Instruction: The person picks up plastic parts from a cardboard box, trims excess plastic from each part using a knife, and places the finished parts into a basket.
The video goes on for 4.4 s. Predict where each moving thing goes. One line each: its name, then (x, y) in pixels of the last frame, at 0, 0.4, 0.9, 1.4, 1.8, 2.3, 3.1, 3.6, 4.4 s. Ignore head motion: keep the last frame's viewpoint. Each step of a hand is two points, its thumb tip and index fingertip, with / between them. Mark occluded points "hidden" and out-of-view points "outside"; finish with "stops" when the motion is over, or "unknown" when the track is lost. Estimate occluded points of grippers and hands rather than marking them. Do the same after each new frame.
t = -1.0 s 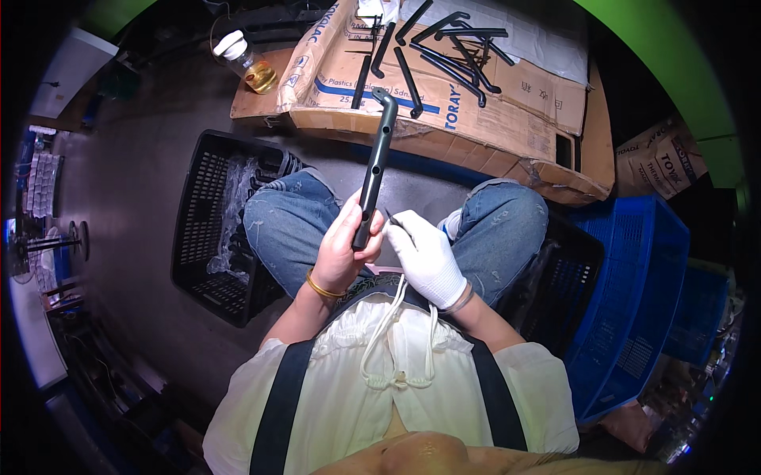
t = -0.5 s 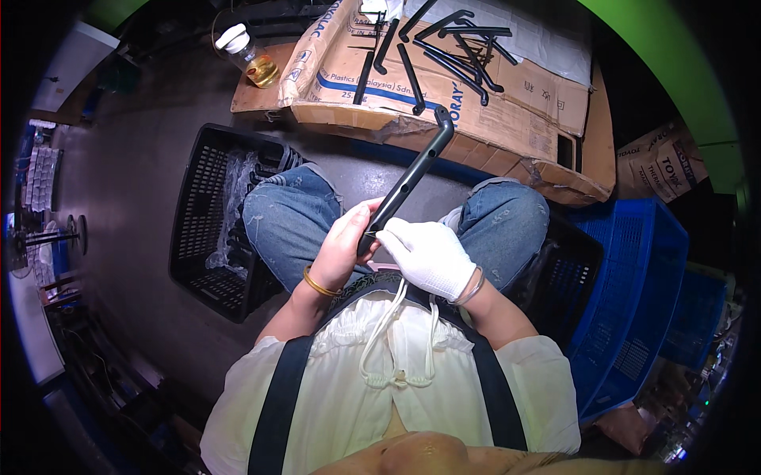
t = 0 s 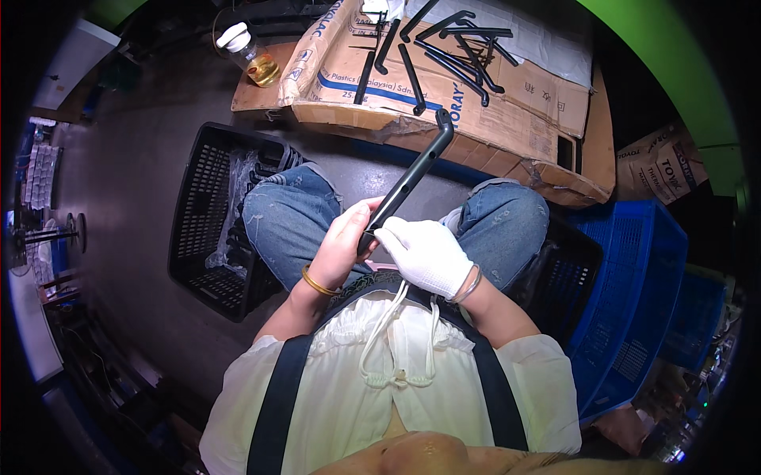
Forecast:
black angled plastic part: (409, 183) (411, 185) (412, 186) (394, 171) (388, 167) (386, 167) (384, 171) (393, 223) (380, 217)
small trimming knife: (376, 232) (379, 231) (382, 230) (386, 229) (375, 236) (374, 235) (422, 197) (412, 176) (394, 223)
left hand: (367, 207)/(389, 204) (367, 210)/(389, 207) (368, 210)/(390, 207) (359, 203)/(382, 195) (356, 202)/(380, 190) (354, 202)/(378, 190) (359, 208)/(379, 194) (374, 259)/(388, 232) (381, 224)/(391, 212)
right hand: (387, 248)/(386, 239) (382, 246)/(382, 246) (390, 259)/(383, 244) (391, 242)/(389, 238) (375, 246)/(382, 240) (372, 246)/(380, 238) (409, 199)/(414, 193) (407, 191)/(408, 185) (400, 235)/(397, 221)

